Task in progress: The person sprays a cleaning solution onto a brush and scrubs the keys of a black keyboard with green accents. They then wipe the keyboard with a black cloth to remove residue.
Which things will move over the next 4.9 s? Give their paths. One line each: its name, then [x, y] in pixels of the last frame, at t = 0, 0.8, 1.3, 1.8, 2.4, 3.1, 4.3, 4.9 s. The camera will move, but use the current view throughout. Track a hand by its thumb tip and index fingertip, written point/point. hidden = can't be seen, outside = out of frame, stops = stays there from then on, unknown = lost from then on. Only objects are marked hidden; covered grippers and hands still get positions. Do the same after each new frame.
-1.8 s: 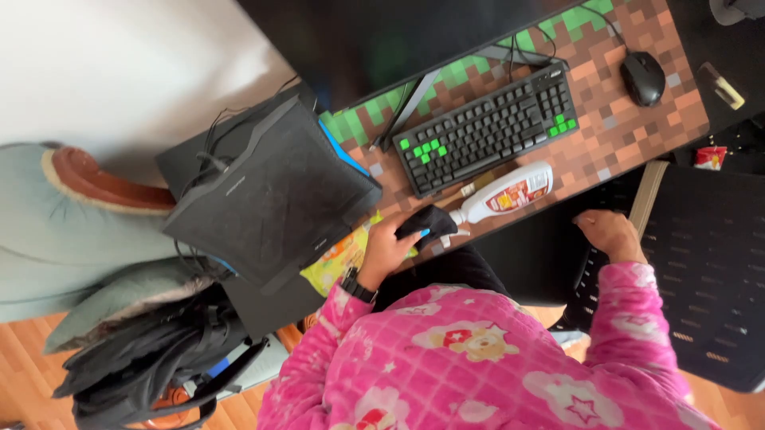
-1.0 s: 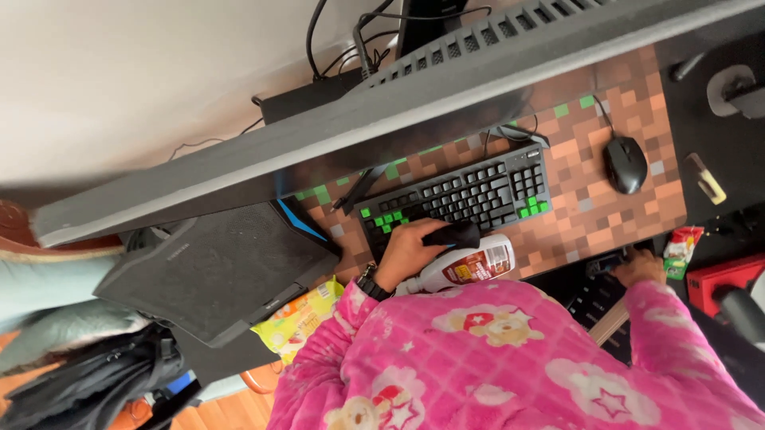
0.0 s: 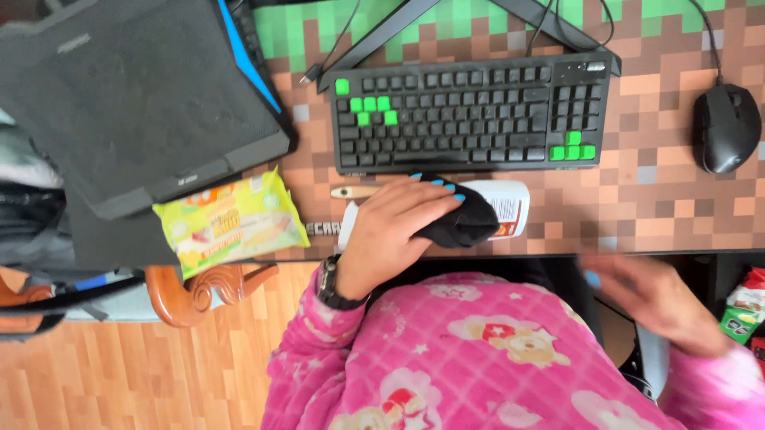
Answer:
black cloth: [460, 217] [369, 226] [452, 252] [478, 247] [563, 244] [606, 206] stops
white spray bottle: [496, 211] [483, 205] [595, 206] [624, 234] [673, 284] [600, 254] [613, 299] [615, 300]
wooden-handled paintbrush: [359, 191] [359, 191] [359, 191] [359, 191] [359, 191] [410, 210] [494, 264] [496, 264]
left hand: [448, 221]/[457, 202] [339, 234]/[370, 224] [437, 253]/[460, 259] [456, 253]/[491, 253] [557, 286]/[582, 221] [420, 212]/[425, 192] [484, 252]/[495, 244] [488, 254]/[499, 246]
right hand: [594, 284]/[580, 268] [510, 229]/[510, 191] [620, 226]/[627, 202] [532, 222]/[529, 201] [662, 284]/[670, 250] [587, 244]/[585, 214] [596, 300]/[594, 261] [599, 299]/[600, 260]

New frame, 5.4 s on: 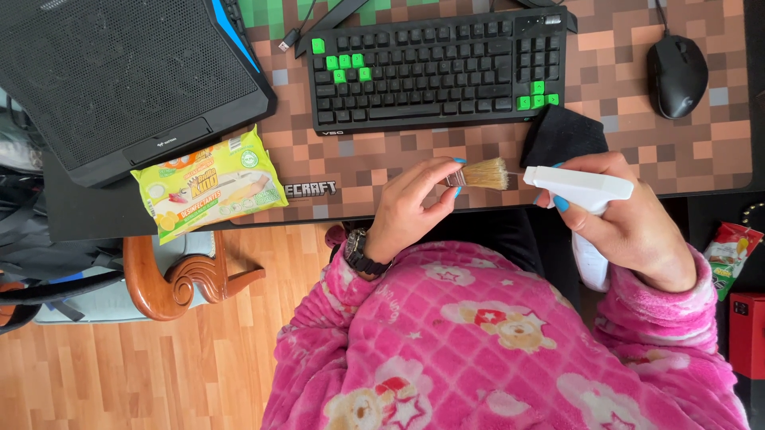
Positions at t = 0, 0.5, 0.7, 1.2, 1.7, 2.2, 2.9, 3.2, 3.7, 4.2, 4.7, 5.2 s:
white spray bottle: [583, 211] [589, 214] [586, 213] [689, 222] [725, 164] [724, 176] [746, 151] [721, 153] stops
wooden-handled paintbrush: [457, 177] [463, 177] [461, 177] [473, 168] [519, 154] [571, 149] [549, 138] [529, 137] [498, 139] [603, 118] [627, 47] [644, 110]
black keyboard with green keys: [436, 70] [436, 70] [436, 70] [436, 70] [436, 70] [436, 70] [436, 70] [436, 70] [436, 70] [436, 70] [436, 69] [448, 125]
left hand: [452, 181]/[460, 164] [458, 183]/[464, 167] [457, 184]/[463, 168] [463, 177]/[470, 161] [503, 165]/[515, 149] [548, 162]/[569, 140] [527, 152]/[549, 130] [516, 152]/[531, 132] [488, 158]/[493, 140] [380, 144]/[372, 121] [341, 110]/[312, 79] [357, 174]/[329, 140]
right hand: [568, 210]/[569, 172] [578, 213]/[583, 182] [578, 215]/[581, 184] [709, 211]/[687, 161] outside [673, 164]/outside [760, 146]/outside [542, 165]/[535, 150] [517, 131]/[507, 127] [563, 128]/[576, 122] [582, 82]/[584, 75] [601, 135]/[604, 130]

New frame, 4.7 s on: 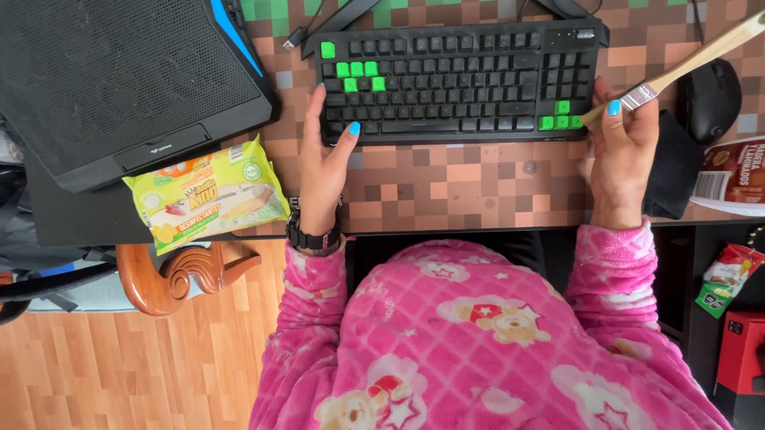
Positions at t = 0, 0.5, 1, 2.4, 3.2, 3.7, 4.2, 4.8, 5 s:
wooden-handled paintbrush: [669, 78] [679, 146] [700, 167] [570, 114] [578, 89] [595, 73] [540, 67] [441, 81] [464, 59]
black keyboard with green keys: [457, 82] [466, 144] stops
left hand: [352, 125]/[321, 88] [367, 195]/[338, 156] [384, 197]/[370, 171] [440, 210]/[450, 197] [442, 210]/[453, 199] [442, 209]/[453, 198] [443, 212]/[454, 199] [440, 209]/[448, 197] [445, 210]/[455, 194]
right hand: [612, 105]/[614, 97] [627, 163]/[629, 157] [624, 169]/[653, 161] [524, 125]/[520, 116] [509, 108]/[506, 87] [536, 94]/[529, 78] [503, 96]/[495, 83] [414, 111]/[400, 93] [424, 90]/[408, 73]

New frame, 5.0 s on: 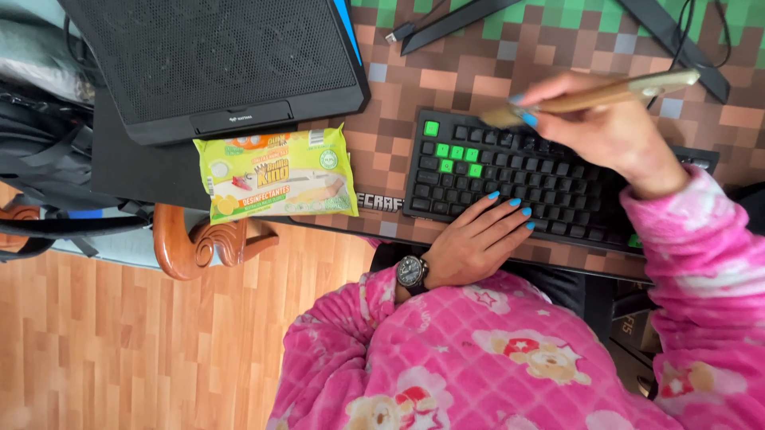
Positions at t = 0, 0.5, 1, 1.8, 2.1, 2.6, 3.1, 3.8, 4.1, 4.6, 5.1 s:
wooden-handled paintbrush: [588, 98] [543, 95] [537, 93] [502, 100] [490, 96] [488, 132] [700, 185] [538, 147] [682, 178] [540, 143] [577, 128]
right hand: [532, 120]/[521, 100] [494, 121]/[488, 109] [492, 120]/[484, 112] [467, 125]/[456, 118] [447, 118]/[438, 108] [465, 156]/[457, 145] [660, 185]/[655, 170] [517, 152]/[503, 142] [644, 178]/[642, 161] [500, 148]/[503, 134] [519, 144]/[521, 136]

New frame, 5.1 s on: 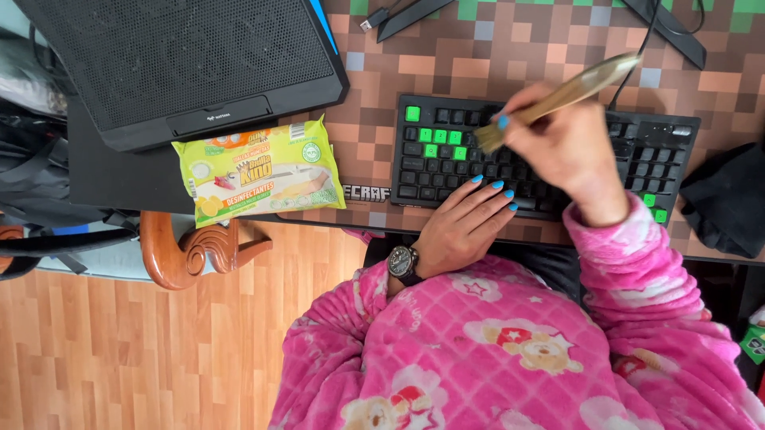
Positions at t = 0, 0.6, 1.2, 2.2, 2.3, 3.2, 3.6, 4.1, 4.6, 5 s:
wooden-handled paintbrush: [558, 98] [533, 95] [596, 80] [492, 149] [547, 152] [567, 162] [458, 160] [626, 174] [738, 192] [521, 175]
left hand: [499, 222]/[514, 209] [498, 222]/[515, 211] [500, 223]/[515, 211] [502, 227]/[519, 215] [501, 230]/[517, 216] [505, 231]/[518, 219] [501, 230]/[514, 223] [504, 236]/[517, 223] [500, 238]/[516, 225] [481, 242]/[495, 235]
right hand: [501, 118]/[503, 111] [488, 110]/[491, 105] [530, 85]/[537, 80] [475, 153]/[461, 143] [518, 157]/[510, 145] [508, 169]/[511, 152] [438, 168]/[427, 156] [590, 175]/[588, 163] [695, 182]/[708, 170] [466, 177]/[466, 165]

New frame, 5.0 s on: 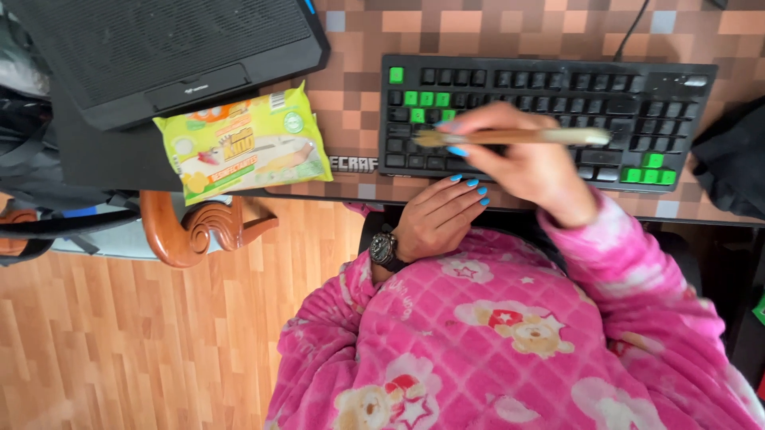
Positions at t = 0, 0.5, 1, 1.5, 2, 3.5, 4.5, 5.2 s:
wooden-handled paintbrush: [512, 137] [522, 144] [684, 165] [666, 176] [438, 168] [644, 195] [661, 198] [675, 222]
left hand: [473, 212]/[488, 204] [477, 215]/[491, 207] [489, 212]/[506, 199] [484, 220]/[499, 205] [472, 218]/[485, 209] [476, 219]/[490, 207] [522, 197]/[548, 171] [518, 198]/[536, 179]
right hand: [453, 143]/[452, 130] [495, 153]/[488, 132] [643, 167]/[651, 151] [592, 179]/[611, 160] [415, 165]/[402, 152] [627, 180]/[613, 162] [624, 142]/[632, 130] [637, 180]/[618, 173]

